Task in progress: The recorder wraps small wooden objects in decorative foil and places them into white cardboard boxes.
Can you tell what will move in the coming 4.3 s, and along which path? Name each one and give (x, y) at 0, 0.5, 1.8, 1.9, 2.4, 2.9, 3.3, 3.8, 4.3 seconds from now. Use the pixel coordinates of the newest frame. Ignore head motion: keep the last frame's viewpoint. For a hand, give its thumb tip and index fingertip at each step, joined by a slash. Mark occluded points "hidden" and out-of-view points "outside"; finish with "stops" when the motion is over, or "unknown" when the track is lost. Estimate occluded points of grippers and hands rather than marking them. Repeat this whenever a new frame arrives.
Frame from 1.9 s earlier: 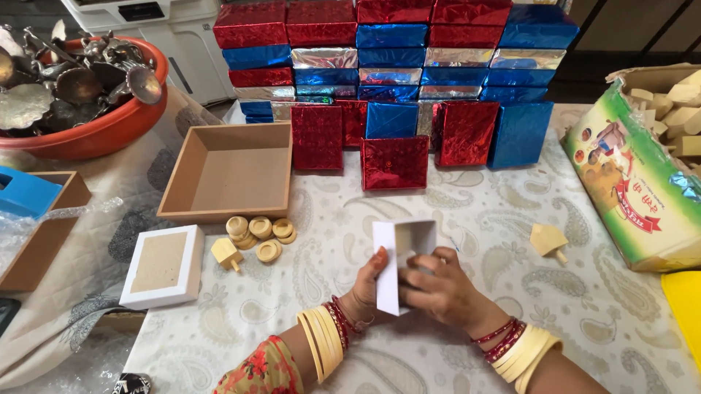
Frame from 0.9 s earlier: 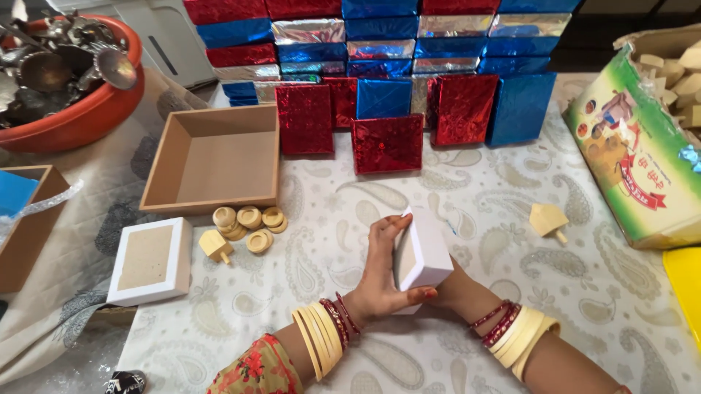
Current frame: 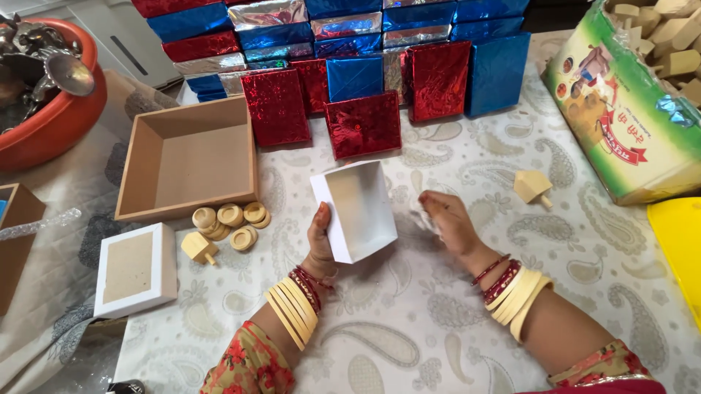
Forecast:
open white cardboard box: (355, 211) (395, 169) (429, 168) stops
small white wiping cloth: (425, 219) (441, 217) (481, 193) (482, 206) (501, 202) (520, 198) (519, 193) (532, 187) (418, 246)
wooden spinning top: (198, 247) (198, 247) (198, 247) (198, 247) (198, 247) (198, 247) (191, 232) (182, 213) (394, 233)
wooden spinning top: (532, 186) (532, 186) (532, 186) (532, 186) (532, 186) (526, 174) (512, 176) (515, 182) (515, 182)
left hand: (322, 206)/(353, 195) (313, 196)/(327, 170) (340, 185)/(340, 180) (344, 189)/(343, 181) (353, 207)/(352, 198) (348, 209)/(350, 201) (212, 200)/(192, 190) (190, 220)/(172, 208) (382, 258)/(376, 212)
right hand: (425, 203)/(411, 213) (422, 215)/(422, 178) (486, 167)/(481, 170) (481, 182)/(479, 186) (503, 187)/(548, 159) (513, 181)/(542, 157) (522, 166)/(533, 160) (557, 184)/(562, 161) (415, 251)/(408, 238)

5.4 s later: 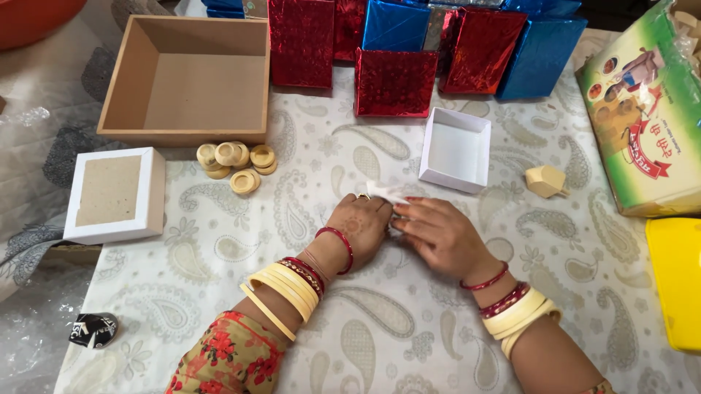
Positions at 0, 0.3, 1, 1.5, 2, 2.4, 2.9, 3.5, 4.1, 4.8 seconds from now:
small white wiping cloth: (386, 194) (404, 198) (430, 206) (439, 215) (425, 216) (413, 216) (415, 211) (405, 215) (418, 209) (432, 201)
wooden spinning top: (409, 212) (409, 211) (407, 204) (411, 224) (404, 227) (401, 216) (398, 211) (392, 215) (402, 215) (402, 207)
left hand: (386, 230)/(386, 220) (391, 219)/(384, 219) (393, 214)/(384, 212) (398, 221)/(396, 226) (393, 217)/(386, 224) (389, 214)/(381, 224) (386, 202)/(380, 206) (383, 207)/(375, 218) (385, 224)/(384, 214) (382, 210)/(378, 204)
right hand: (405, 238)/(397, 222) (431, 226)/(420, 217) (423, 218)/(420, 190) (435, 216)/(433, 206) (415, 232)/(408, 215) (433, 219)/(429, 210) (430, 223)/(421, 220) (424, 233)/(406, 230) (435, 217)/(421, 205) (438, 220)/(425, 215)

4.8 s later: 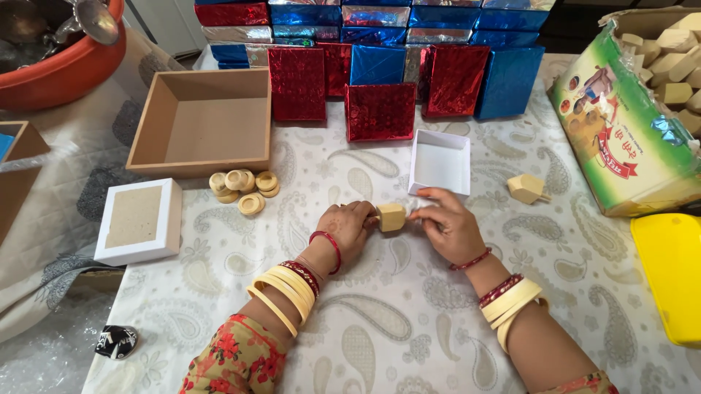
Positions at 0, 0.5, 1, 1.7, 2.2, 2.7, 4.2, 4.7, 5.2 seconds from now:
small white wiping cloth: (416, 208) (398, 224) (403, 219) (412, 219) (399, 234) (408, 235) (404, 236) (421, 219) (422, 221)
wooden spinning top: (391, 217) (384, 218) (387, 218) (393, 217) (390, 221) (387, 226) (381, 235) (393, 210) (391, 216)
left hand: (373, 220)/(370, 216) (370, 218)/(368, 217) (370, 220)/(370, 218) (381, 223)/(373, 220) (386, 226)/(387, 218) (390, 242)/(389, 200) (373, 210)/(383, 221) (379, 217)/(377, 197) (388, 225)/(390, 210)
right hand: (423, 225)/(411, 221) (416, 231)/(395, 230) (413, 224)/(402, 217) (419, 228)/(414, 223) (404, 233)/(403, 224) (402, 238)/(392, 224) (409, 241)/(409, 234) (422, 220)/(420, 206) (421, 224)/(418, 210)

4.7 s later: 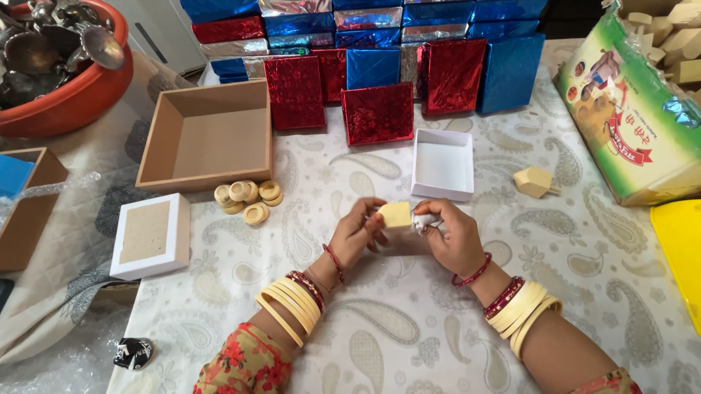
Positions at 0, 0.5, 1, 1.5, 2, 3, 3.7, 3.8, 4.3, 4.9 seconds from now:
open white cardboard box: (442, 165) (442, 165) (442, 165) (442, 165) (442, 165) (442, 165) (377, 222) (379, 219) (375, 219) (342, 204)
small white wiping cloth: (424, 222) (425, 225) (423, 225) (427, 225) (419, 231) (433, 221) (388, 264) (391, 260) (392, 257) (569, 190)
wooden spinning top: (395, 214) (394, 221) (397, 219) (397, 220) (394, 227) (388, 219) (360, 191) (356, 192) (347, 197) (320, 186)
left hand: (381, 222)/(379, 202) (391, 230)/(393, 215) (390, 234)/(392, 215) (396, 235)/(388, 206) (380, 219)/(384, 207) (396, 236)/(386, 208) (369, 203)/(352, 181) (367, 203)/(349, 184) (355, 204)/(339, 183) (327, 188)/(306, 168)
right hand: (425, 224)/(421, 209) (425, 228)/(420, 214) (426, 228)/(420, 215) (430, 226)/(424, 213) (428, 233)/(419, 221) (431, 226)/(428, 213) (405, 265)/(391, 257) (405, 261)/(392, 252) (406, 258)/(392, 250) (564, 192)/(574, 179)

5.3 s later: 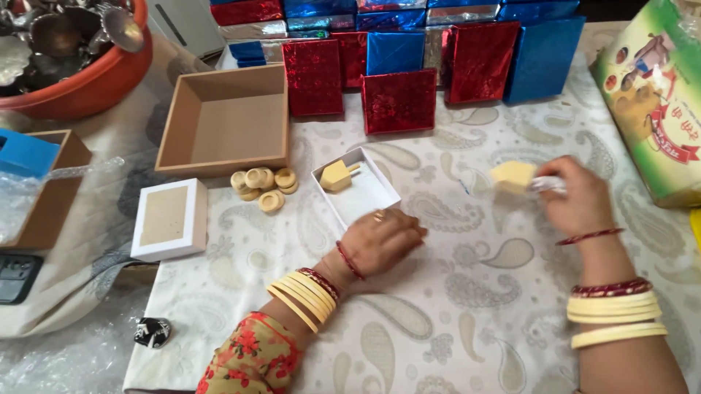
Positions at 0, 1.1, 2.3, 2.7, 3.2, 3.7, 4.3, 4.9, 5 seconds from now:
small white wiping cloth: (548, 184) (429, 232) (451, 225) (443, 240) (429, 248) (424, 234) (430, 223) (417, 237) (416, 236)
wooden spinning top: (513, 176) (412, 232) (421, 223) (420, 223) (410, 216) (410, 215) (421, 232) (419, 226) (420, 224)
left hand: (410, 240)/(418, 230) (399, 211)/(412, 223) (415, 234)/(415, 203) (420, 238)/(416, 201) (407, 220)/(415, 196) (402, 214)/(419, 201) (431, 258)/(420, 210) (426, 258)/(422, 214) (422, 256)/(421, 212)
right hand: (538, 187)/(541, 174) (432, 239)/(431, 221) (448, 229)/(449, 217) (441, 234)/(445, 222) (429, 245)/(434, 237) (432, 246)/(424, 236) (436, 231)/(433, 220) (425, 251)/(416, 239) (422, 253)/(413, 243)

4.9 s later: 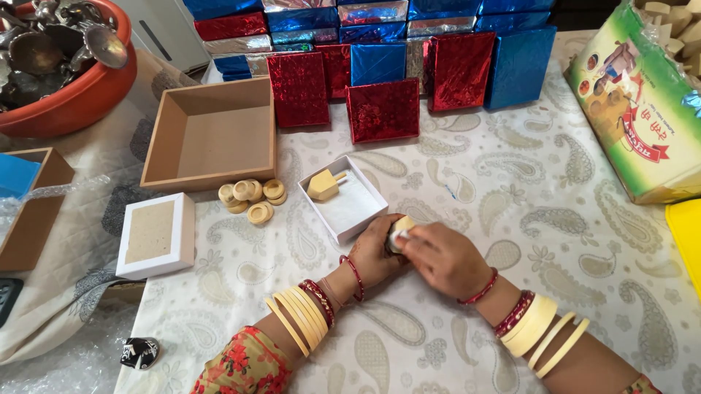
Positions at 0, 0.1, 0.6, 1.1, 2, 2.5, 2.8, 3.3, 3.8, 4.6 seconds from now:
small white wiping cloth: (399, 240) (397, 239) (422, 235) (422, 235) (421, 227) (426, 223) (419, 235) (420, 235) (422, 234) (428, 230)
wooden spinning top: (402, 230) (403, 228) (406, 247) (398, 232) (401, 244) (401, 242) (394, 234) (397, 244) (394, 237) (402, 243)
left hand: (410, 260)/(404, 218) (406, 259)/(403, 216) (406, 261)/(410, 222) (407, 256)/(413, 213) (393, 230)/(404, 226) (400, 237)/(411, 225) (380, 214)/(406, 219) (385, 218)/(407, 225) (398, 232)/(408, 223) (397, 232)/(410, 227)
right hand: (407, 253)/(398, 242) (404, 256)/(395, 246) (417, 238)/(414, 226) (421, 239)/(417, 226) (420, 232)/(417, 220) (423, 227)/(420, 215) (416, 237)/(415, 223) (416, 239)/(413, 227) (416, 235)/(415, 221) (422, 230)/(420, 217)

